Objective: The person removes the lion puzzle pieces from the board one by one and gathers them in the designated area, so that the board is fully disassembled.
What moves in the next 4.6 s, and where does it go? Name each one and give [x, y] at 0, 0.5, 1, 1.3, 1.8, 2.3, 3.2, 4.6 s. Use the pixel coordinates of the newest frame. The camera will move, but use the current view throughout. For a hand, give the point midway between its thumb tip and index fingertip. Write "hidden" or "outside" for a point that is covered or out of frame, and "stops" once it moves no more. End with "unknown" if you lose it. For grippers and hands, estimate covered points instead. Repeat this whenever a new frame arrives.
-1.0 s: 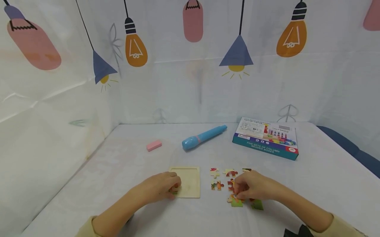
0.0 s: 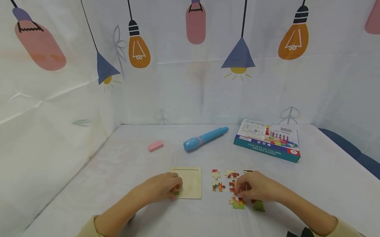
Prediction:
left hand: [176, 198] [177, 193] [176, 191] [174, 195] [175, 186] [175, 195] [175, 192] [174, 197]
right hand: [239, 198] [229, 188] [205, 180] [190, 185] [177, 195] [170, 198] [170, 198] [173, 193]

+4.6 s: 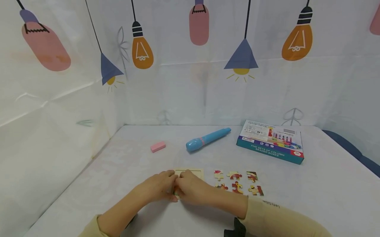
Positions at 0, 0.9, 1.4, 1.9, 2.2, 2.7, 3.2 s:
green and orange corner puzzle piece: [176, 190] [178, 188] [179, 187] [190, 189] [197, 188] [210, 191] [221, 197]
right hand: [176, 194] [178, 194] [179, 189] [191, 186] [196, 185] [209, 188] [220, 193]

